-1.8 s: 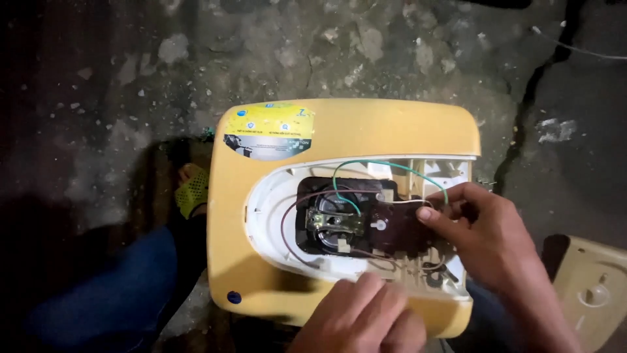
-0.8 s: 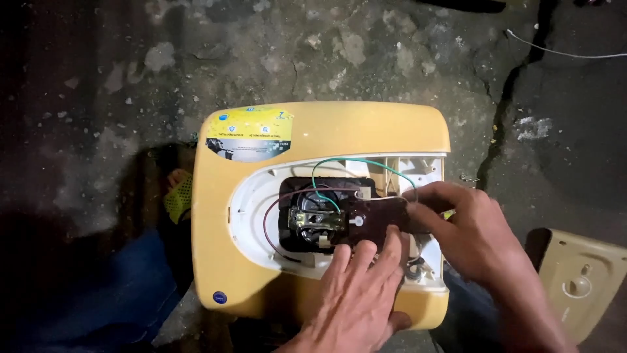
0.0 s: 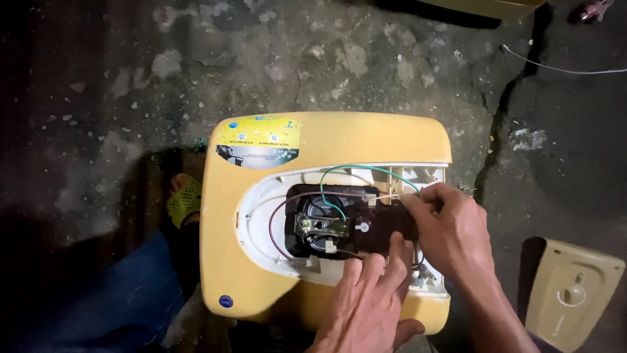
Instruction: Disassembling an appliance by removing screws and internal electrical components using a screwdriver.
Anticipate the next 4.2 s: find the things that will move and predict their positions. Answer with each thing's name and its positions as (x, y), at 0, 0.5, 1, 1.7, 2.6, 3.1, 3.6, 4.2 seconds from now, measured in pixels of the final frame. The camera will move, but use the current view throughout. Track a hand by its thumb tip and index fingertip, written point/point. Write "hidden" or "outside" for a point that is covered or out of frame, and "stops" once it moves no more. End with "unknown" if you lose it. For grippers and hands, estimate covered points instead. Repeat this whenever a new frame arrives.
left hand: (424, 325)/(403, 246) (417, 325)/(403, 246) (357, 262)/(355, 246) (327, 272)/(321, 263) (292, 222)/(287, 195) (274, 212)/(275, 199) (360, 247)/(356, 212) (393, 238)/(383, 191)
right hand: (411, 202)/(415, 212) (409, 208)/(414, 211) (399, 221)/(409, 215) (398, 222)/(408, 217) (400, 221)/(408, 217) (401, 220)/(411, 213) (400, 220)/(409, 211) (411, 218)/(418, 206)

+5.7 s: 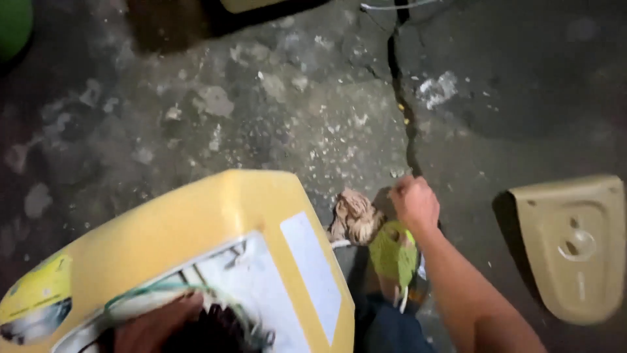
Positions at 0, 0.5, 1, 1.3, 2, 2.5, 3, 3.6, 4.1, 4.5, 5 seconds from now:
dark brown thermostat block: hidden (212, 339) outside outside outside outside outside outside outside outside outside
right hand: (396, 197)/(399, 191) (393, 182)/(400, 176) (257, 327)/(245, 292) outside (197, 330)/(200, 320) (195, 333)/(206, 316) (215, 324)/(231, 308) (213, 322)/(226, 306) (214, 326)/(231, 310) outside/(220, 333) outside/(200, 340)

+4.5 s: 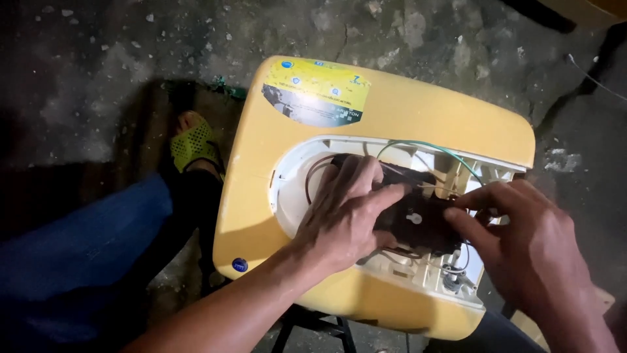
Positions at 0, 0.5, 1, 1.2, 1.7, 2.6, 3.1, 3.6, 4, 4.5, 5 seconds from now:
black and orange screwdriver: hidden hidden hidden hidden hidden (441, 291) (493, 279) outside (550, 211) (525, 203) (520, 215)
dark brown thermostat block: (429, 224) (434, 218) (439, 217) (433, 215) (427, 228) (414, 219) (452, 209) (458, 216) (457, 214) (452, 204) (449, 207)
left hand: (387, 230)/(401, 194) (394, 234)/(408, 186) (402, 237)/(415, 184) (410, 236)/(409, 178) (395, 253)/(416, 198) (392, 253)/(411, 191) (411, 238)/(434, 179) (410, 232)/(431, 177) (425, 231)/(426, 174) (440, 228)/(434, 168) (433, 223)/(437, 170)
right hand: (458, 220)/(473, 212) (457, 225)/(466, 206) outside (562, 228)/(552, 202) (479, 294)/(473, 303) (427, 301)/(438, 308) (532, 332)/(535, 335) (608, 237)/(619, 231) (495, 232)/(525, 223) (472, 220)/(496, 221) (468, 226)/(487, 212)

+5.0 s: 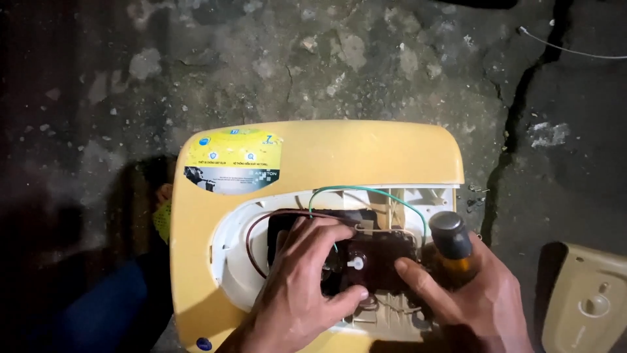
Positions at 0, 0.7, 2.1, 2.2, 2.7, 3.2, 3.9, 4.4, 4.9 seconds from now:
black and orange screwdriver: (454, 253) (470, 266) (450, 252) (459, 247) outside outside outside (542, 346) (463, 306)
dark brown thermostat block: (378, 262) (388, 271) (381, 276) (374, 284) (370, 297) (371, 295) (372, 290) (375, 287) (374, 270)
left hand: (358, 288)/(351, 236) (352, 287)/(357, 240) (345, 298)/(343, 256) (345, 299)/(346, 258) (342, 308)/(345, 270) (343, 305)/(343, 268) (345, 304)/(348, 263) (349, 297)/(348, 259) (348, 291)/(343, 237)
right hand: (405, 274)/(426, 252) (412, 291)/(433, 244) (404, 275)/(431, 277) (418, 261)/(442, 257) outside/(564, 308) outside/(433, 331) outside/(456, 321) outside/(522, 299) (433, 273)/(546, 296)

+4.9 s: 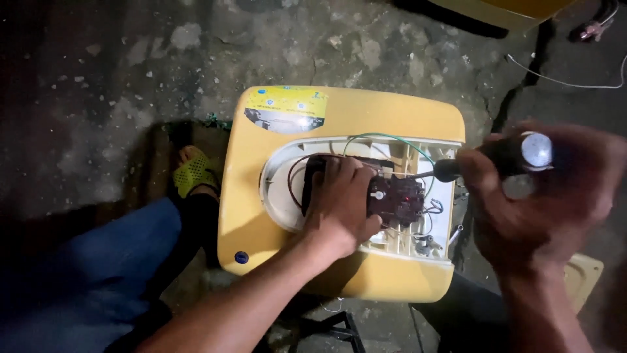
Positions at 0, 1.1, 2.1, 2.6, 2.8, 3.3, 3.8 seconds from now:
left hand: (371, 218)/(372, 174) (366, 222)/(381, 178) (370, 224)/(386, 172) (370, 226)/(385, 174) (367, 224)/(382, 178) (370, 222)/(384, 178) (372, 220)/(388, 177)
right hand: (463, 150)/(540, 129) (516, 155)/(557, 149) (536, 162)/(560, 133) (527, 149)/(568, 142) (539, 180)/(573, 145) (513, 146)/(566, 143) (532, 174)/(574, 147)

